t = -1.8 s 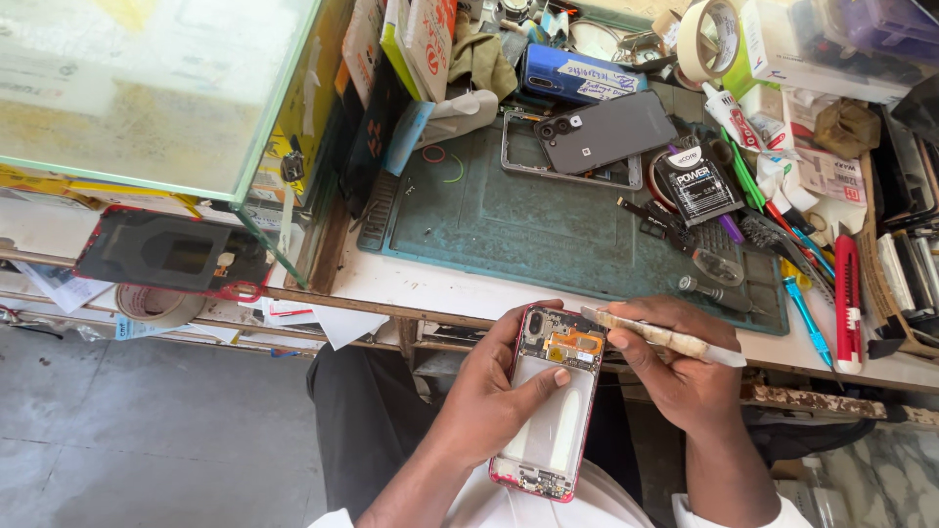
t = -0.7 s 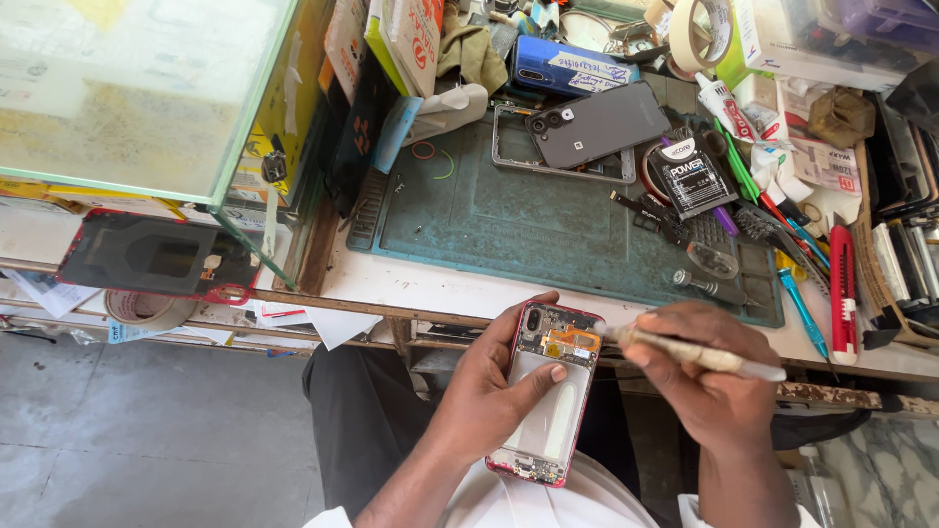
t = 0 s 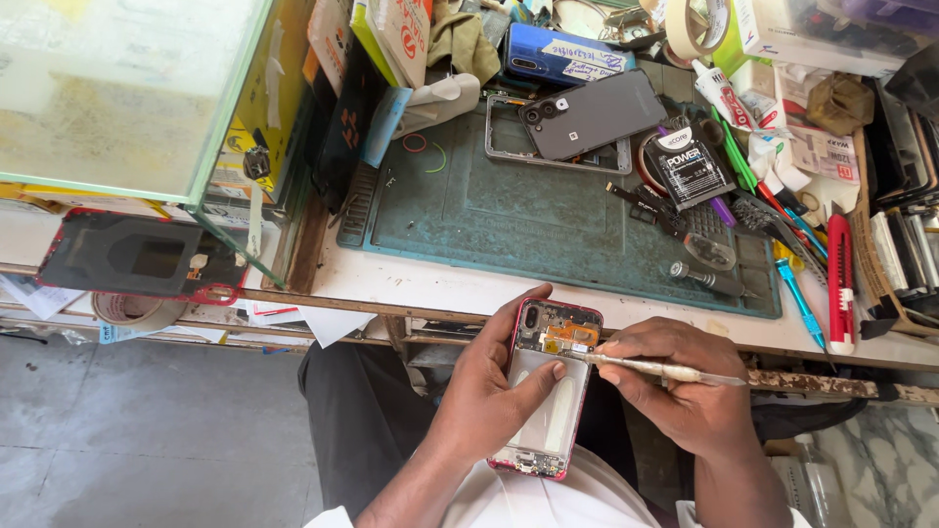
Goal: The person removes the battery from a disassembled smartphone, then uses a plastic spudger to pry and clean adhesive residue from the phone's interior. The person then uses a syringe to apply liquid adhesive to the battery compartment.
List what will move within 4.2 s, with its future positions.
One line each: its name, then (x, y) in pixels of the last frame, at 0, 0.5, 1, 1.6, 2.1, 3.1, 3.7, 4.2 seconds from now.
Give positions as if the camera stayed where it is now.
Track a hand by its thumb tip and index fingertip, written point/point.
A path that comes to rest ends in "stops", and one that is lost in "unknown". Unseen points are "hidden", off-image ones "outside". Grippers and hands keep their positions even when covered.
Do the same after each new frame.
tape-wrapped flat pry tool: (660, 370) (664, 368) (682, 352) (667, 326) (664, 326) (659, 347) (627, 391) (692, 363)
right hand: (609, 370)/(616, 348) (612, 368)/(620, 346) (629, 348)/(640, 327) (621, 326)/(625, 303) (620, 325)/(623, 307) (622, 342)/(632, 325) (594, 401)/(606, 370) (652, 352)/(665, 324)

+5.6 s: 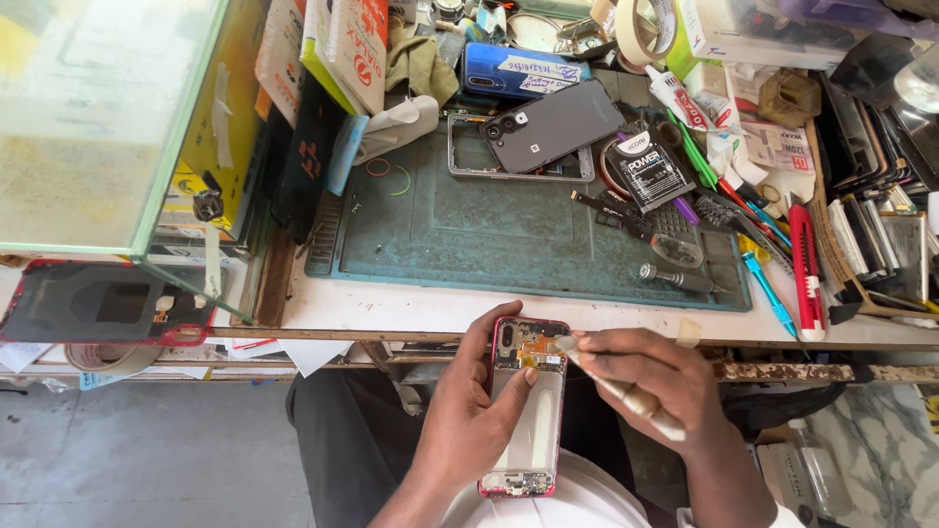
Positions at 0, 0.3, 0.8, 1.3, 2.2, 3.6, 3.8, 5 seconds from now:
red disassembled smartphone: (525, 408) (523, 410) (519, 414) (522, 422) (519, 410) (519, 468) (522, 477) (529, 499)
tape-wrapped flat pry tool: (624, 390) (625, 389) (620, 395) (618, 399) (628, 379) (638, 451) (646, 471) (660, 497)
left hand: (533, 372)/(519, 307) (533, 374)/(519, 307) (530, 375)/(518, 312) (534, 379)/(519, 306) (525, 377)/(512, 317) (535, 444)/(533, 372) (539, 453)/(538, 380) (548, 473)/(544, 401)
right hand: (587, 379)/(589, 361) (581, 374)/(592, 361) (591, 385)/(594, 366) (590, 388)/(591, 368) (584, 366)/(578, 347) (612, 437)/(593, 417) (618, 451)/(592, 426) (623, 472)/(599, 444)

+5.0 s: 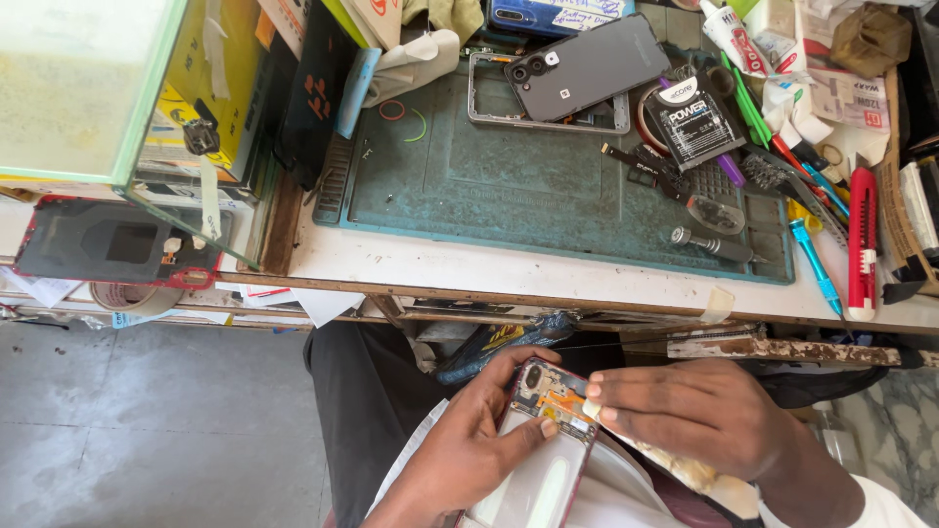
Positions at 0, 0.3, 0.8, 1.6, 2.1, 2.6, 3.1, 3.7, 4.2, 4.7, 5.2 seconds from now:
red disassembled smartphone: (537, 455) (534, 450) (534, 426) (516, 371) (512, 366) (519, 385) (526, 398) (521, 394) (525, 403) (526, 397) (519, 392)
tape-wrapped flat pry tool: (672, 462) (680, 438) (662, 407) (594, 392) (626, 357) (583, 384) (590, 406) (595, 369) (564, 381) (574, 370) (581, 356)
left hand: (558, 431)/(558, 361) (554, 424)/(554, 354) (547, 396)/(541, 322) (514, 368)/(490, 320) (509, 371)/(487, 332) (515, 393)/(504, 345) (517, 405)/(518, 355) (515, 390)/(509, 338) (511, 398)/(511, 338) (518, 390)/(512, 333) (514, 382)/(509, 326)
right hand: (635, 435)/(612, 405) (633, 428)/(622, 403) (617, 391)/(620, 364) (555, 349)/(560, 305) (549, 355)/(553, 341) (547, 373)/(563, 356) (565, 388)/(581, 388) (550, 373)/(582, 389) (551, 379)/(559, 361) (540, 371)/(568, 379) (538, 368)/(565, 381)

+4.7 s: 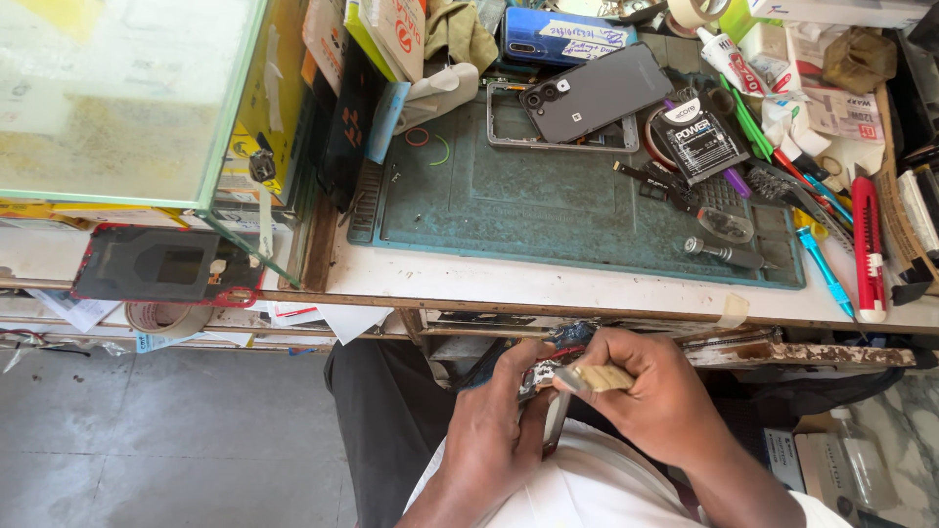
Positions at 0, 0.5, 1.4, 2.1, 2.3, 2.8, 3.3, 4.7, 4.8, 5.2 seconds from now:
red disassembled smartphone: (553, 405) (547, 401) (547, 415) (536, 410) (534, 412) (545, 399) (524, 398) (546, 425) stops
tape-wrapped flat pry tool: (599, 378) (603, 365) (550, 384) (579, 396) (579, 395) (619, 364) (631, 312) (581, 360) (580, 359) (602, 279)
left hand: (546, 398)/(539, 343) (542, 391)/(535, 336) (534, 396)/(536, 333) (550, 400)/(549, 345) (551, 400)/(548, 347) (545, 391)/(539, 340) (535, 376)/(530, 341) (570, 410)/(551, 364) (571, 413)/(550, 370) (569, 404)/(560, 372)
right hand: (565, 380)/(593, 387) (563, 377)/(589, 389) (566, 381)/(560, 354) (559, 382)/(577, 377) (554, 380)/(575, 379) (610, 384)/(621, 346) (649, 331)/(637, 315) (594, 366)/(611, 361) (593, 368)/(609, 360) (598, 291)/(604, 280)

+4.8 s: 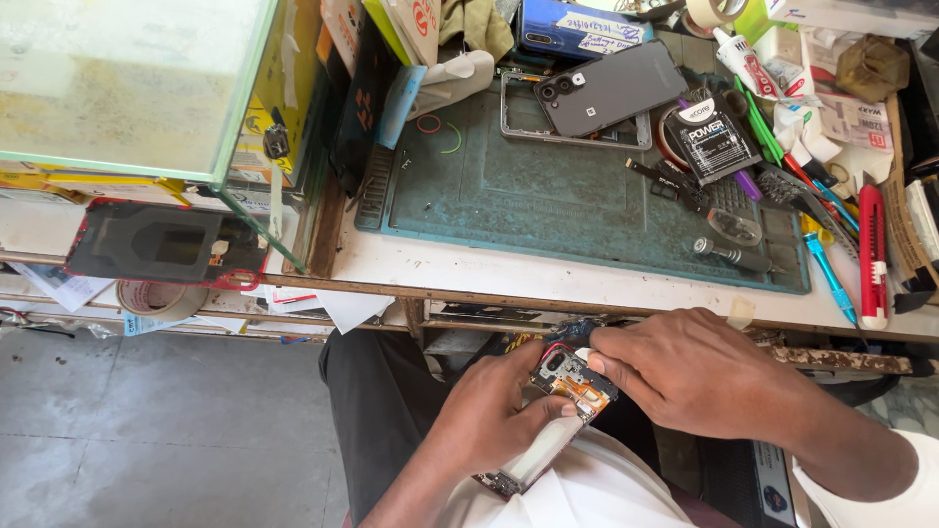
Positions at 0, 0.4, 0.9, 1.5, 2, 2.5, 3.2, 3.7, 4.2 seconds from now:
red disassembled smartphone: (549, 421) (545, 417) (530, 415) (535, 417) (534, 417) (534, 419) (543, 343) (503, 263) (501, 274)
tape-wrapped flat pry tool: (587, 355) (614, 275) (644, 173) stops
gray precision screwdriver: (734, 255) (734, 255) (734, 255) (734, 255) (734, 255) (734, 255) (734, 255) (675, 234) (670, 223)
left hand: (574, 409)/(553, 365) (573, 399)/(563, 368) (553, 400)/(549, 356) (560, 402)/(558, 347) (560, 404)/(556, 355) (559, 402)/(555, 358) (561, 319)/(550, 290) (542, 254)/(530, 208) (539, 266)/(542, 221)
right hand: (598, 364)/(613, 357) (607, 287)/(612, 277) (631, 257)/(633, 207) (865, 237)/(871, 213) (884, 195)/(883, 177) (893, 177)/(894, 160) (785, 244)/(786, 220) (678, 246)/(672, 232) (646, 227)/(655, 204)

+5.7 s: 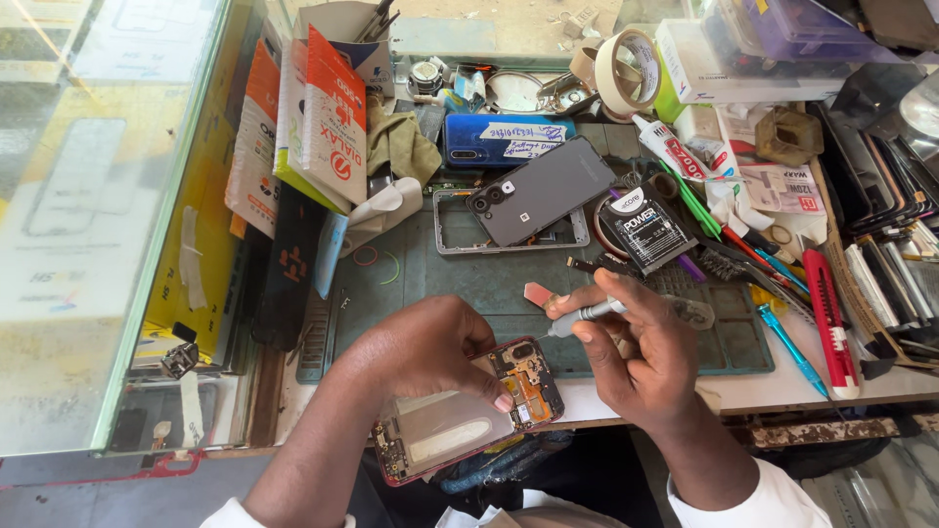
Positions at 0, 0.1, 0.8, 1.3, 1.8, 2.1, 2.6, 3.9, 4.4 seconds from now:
gray precision screwdriver: (587, 314) (587, 314) (578, 324) (569, 325) (571, 317) (570, 318) (570, 314) stops
right hand: (582, 326)/(603, 266) (581, 328)/(602, 268) (549, 342)/(579, 290) (565, 333)/(567, 286) (565, 318)/(574, 272) (576, 317)/(574, 276) (580, 313)/(575, 267) stops

